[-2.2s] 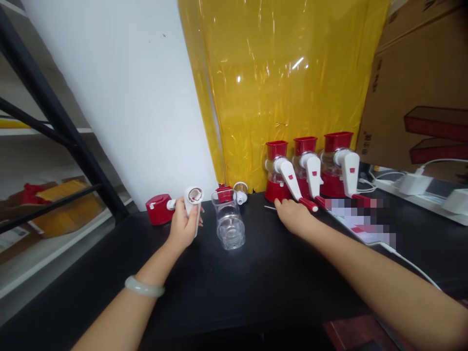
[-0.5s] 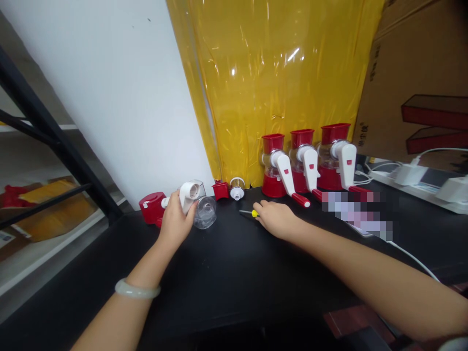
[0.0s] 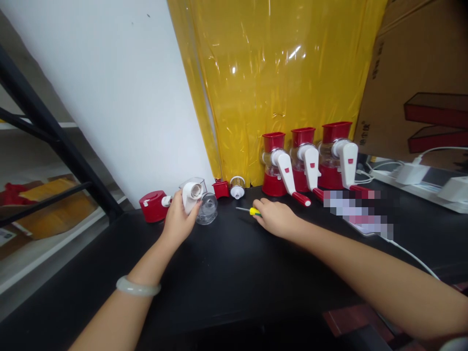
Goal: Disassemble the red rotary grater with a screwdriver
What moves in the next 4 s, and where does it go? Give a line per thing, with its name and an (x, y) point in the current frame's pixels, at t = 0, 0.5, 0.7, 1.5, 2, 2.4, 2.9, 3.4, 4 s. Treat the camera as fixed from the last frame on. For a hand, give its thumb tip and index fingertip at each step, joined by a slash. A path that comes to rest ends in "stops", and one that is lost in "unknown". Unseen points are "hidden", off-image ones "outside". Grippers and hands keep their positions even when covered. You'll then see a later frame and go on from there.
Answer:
white crank handle with red grip: (190, 198) (195, 204) (197, 205) (204, 210) (205, 215) (213, 222) (221, 229) (221, 232) (224, 234)
yellow and green screwdriver: (254, 212) (250, 200) (246, 209) (245, 211) (245, 213) (252, 204) stops
clear plastic grater housing: (204, 205) (195, 198) stops
left hand: (200, 202)/(191, 191) (205, 207)/(199, 198) (205, 208)/(202, 201) (210, 212)/(209, 201) (212, 217)/(210, 200) (223, 219)/(222, 201) (231, 218)/(228, 200) (231, 205)/(226, 201) (233, 205)/(226, 206)
right hand: (256, 216)/(257, 211) (251, 206)/(250, 198) (247, 215)/(245, 206) (246, 218)/(244, 211) (247, 219)/(244, 212) (251, 201)/(256, 198) (268, 178)/(266, 191) (257, 193)/(266, 201) (258, 191)/(264, 195)

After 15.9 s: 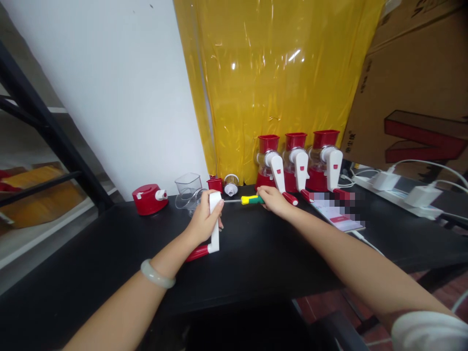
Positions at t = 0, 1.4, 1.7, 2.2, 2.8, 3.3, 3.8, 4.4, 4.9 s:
right hand: (255, 187)/(259, 198) (257, 183)/(261, 193) (259, 183)/(265, 192) (258, 184)/(261, 186) (258, 180)/(262, 196) (256, 184)/(261, 192) (257, 185)/(260, 188) (255, 184)/(260, 195) (256, 184)/(259, 189)

